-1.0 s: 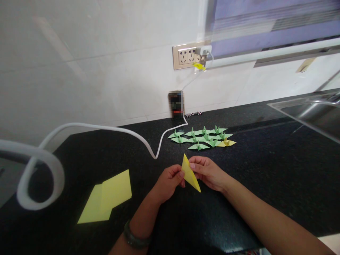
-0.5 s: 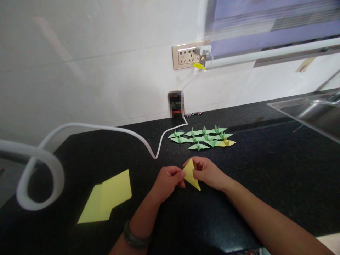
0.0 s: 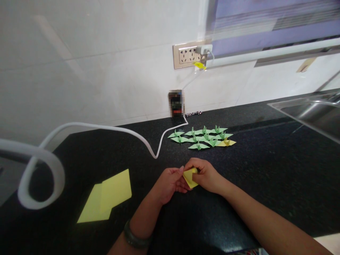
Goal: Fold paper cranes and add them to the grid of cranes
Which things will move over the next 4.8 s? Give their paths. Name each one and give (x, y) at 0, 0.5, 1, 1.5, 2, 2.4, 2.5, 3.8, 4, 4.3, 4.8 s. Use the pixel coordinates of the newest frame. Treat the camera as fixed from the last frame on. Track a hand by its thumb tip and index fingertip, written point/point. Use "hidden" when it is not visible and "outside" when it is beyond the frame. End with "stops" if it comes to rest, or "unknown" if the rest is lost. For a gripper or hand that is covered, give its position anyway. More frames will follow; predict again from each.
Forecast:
folded yellow origami paper: (190, 178) (192, 177) (189, 167) (189, 163) (187, 166) (188, 168) (186, 171) (183, 160) (182, 167) stops
left hand: (184, 167)/(190, 177) (185, 168)/(188, 175) (181, 166)/(183, 169) (186, 169)/(186, 170) (189, 172)/(190, 174) (188, 171)/(185, 172) (187, 170)/(183, 174) (184, 166)/(186, 170) (184, 168)/(184, 170) (184, 168)/(186, 171) (176, 163)/(179, 163)
right hand: (194, 175)/(186, 174) (192, 174)/(185, 173) (194, 157)/(188, 159) (187, 166)/(190, 162) (188, 166)/(188, 170) (187, 167)/(187, 171) (186, 169)/(187, 173) (185, 170)/(188, 173) (185, 172)/(188, 175) (189, 163)/(189, 167) (188, 166)/(191, 161)

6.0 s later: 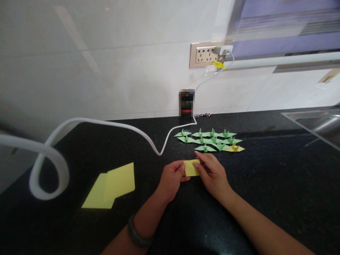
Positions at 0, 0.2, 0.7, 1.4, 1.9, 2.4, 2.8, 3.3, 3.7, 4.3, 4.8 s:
folded yellow origami paper: (191, 168) (191, 171) (191, 172) (191, 171) (189, 172) (191, 175) (191, 174) (190, 173) (188, 175) (187, 177) (186, 173)
left hand: (187, 165)/(191, 162) (189, 168)/(193, 164) (190, 169)/(193, 167) (186, 165)/(190, 165) (186, 164)/(189, 166) (188, 168)/(191, 171) (187, 167)/(190, 170) (186, 166)/(189, 168) (187, 166)/(191, 168) (187, 165)/(190, 169) (186, 165)/(187, 167)
right hand: (198, 164)/(193, 155) (195, 167)/(188, 161) (195, 168)/(187, 164) (194, 166)/(191, 163) (195, 171)/(189, 168) (191, 168)/(191, 171) (191, 168)/(194, 173) (192, 169)/(191, 168) (196, 176)/(189, 173) (197, 179)/(188, 179) (189, 172)/(191, 176)

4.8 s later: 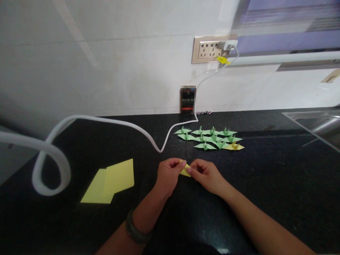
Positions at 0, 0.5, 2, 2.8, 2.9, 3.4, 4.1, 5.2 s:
folded yellow origami paper: (185, 170) (185, 171) (187, 163) (189, 162) (190, 163) (190, 162) (191, 162) (193, 162)
left hand: (186, 162)/(187, 164) (186, 161)/(187, 165) (187, 164)/(189, 169) (190, 165)/(193, 170) (191, 165)/(193, 171) (191, 168)/(193, 174) (192, 166)/(193, 172) (194, 169)/(192, 175)
right hand: (189, 169)/(191, 173) (189, 170)/(191, 176) (201, 164)/(194, 161) (194, 165)/(191, 167) (195, 165)/(192, 168) (195, 165)/(192, 167) (193, 164)/(192, 167) (193, 164)/(195, 168)

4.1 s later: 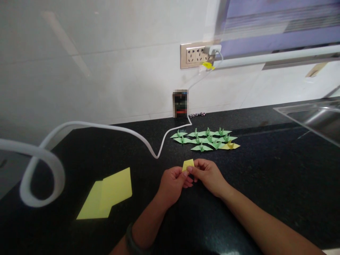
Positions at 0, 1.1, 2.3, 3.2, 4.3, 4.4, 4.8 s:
folded yellow origami paper: (188, 166) (189, 166) (187, 172) (189, 179) (188, 177) (187, 178) (187, 170)
left hand: (189, 170)/(191, 177) (191, 173)/(190, 179) (187, 170)/(186, 168) (187, 173)/(185, 171) (186, 171)/(187, 173) (185, 171)/(187, 175) (190, 170)/(190, 171)

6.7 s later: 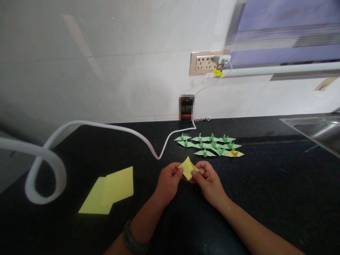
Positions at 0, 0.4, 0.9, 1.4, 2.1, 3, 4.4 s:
left hand: (185, 169)/(187, 165) (183, 167)/(183, 167) (186, 170)/(187, 171) (185, 169)/(186, 171) (184, 167)/(185, 170) (189, 174)/(188, 172) (191, 175)/(193, 175)
right hand: (194, 171)/(195, 168) (194, 170)/(191, 172) (196, 170)/(193, 175) (194, 172)/(192, 176) (194, 171)/(191, 171) (199, 170)/(196, 171) (196, 172)/(192, 172)

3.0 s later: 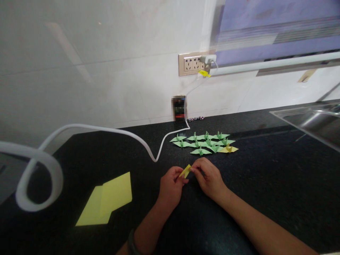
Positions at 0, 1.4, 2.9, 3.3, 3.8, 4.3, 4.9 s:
folded yellow origami paper: (185, 172) (186, 167) (185, 168) (185, 170) (183, 170) (178, 170) (182, 171)
left hand: (186, 174)/(185, 172) (188, 175)/(190, 175) (181, 168)/(187, 170) (183, 170)/(189, 174) (181, 168)/(185, 171) (176, 166)/(180, 173) (183, 170)/(185, 174)
right hand: (195, 169)/(193, 171) (192, 171)/(189, 172) (189, 178)/(184, 179) (190, 179)/(185, 182) (191, 181)/(183, 179) (186, 187)/(185, 186) (188, 171)/(189, 172)

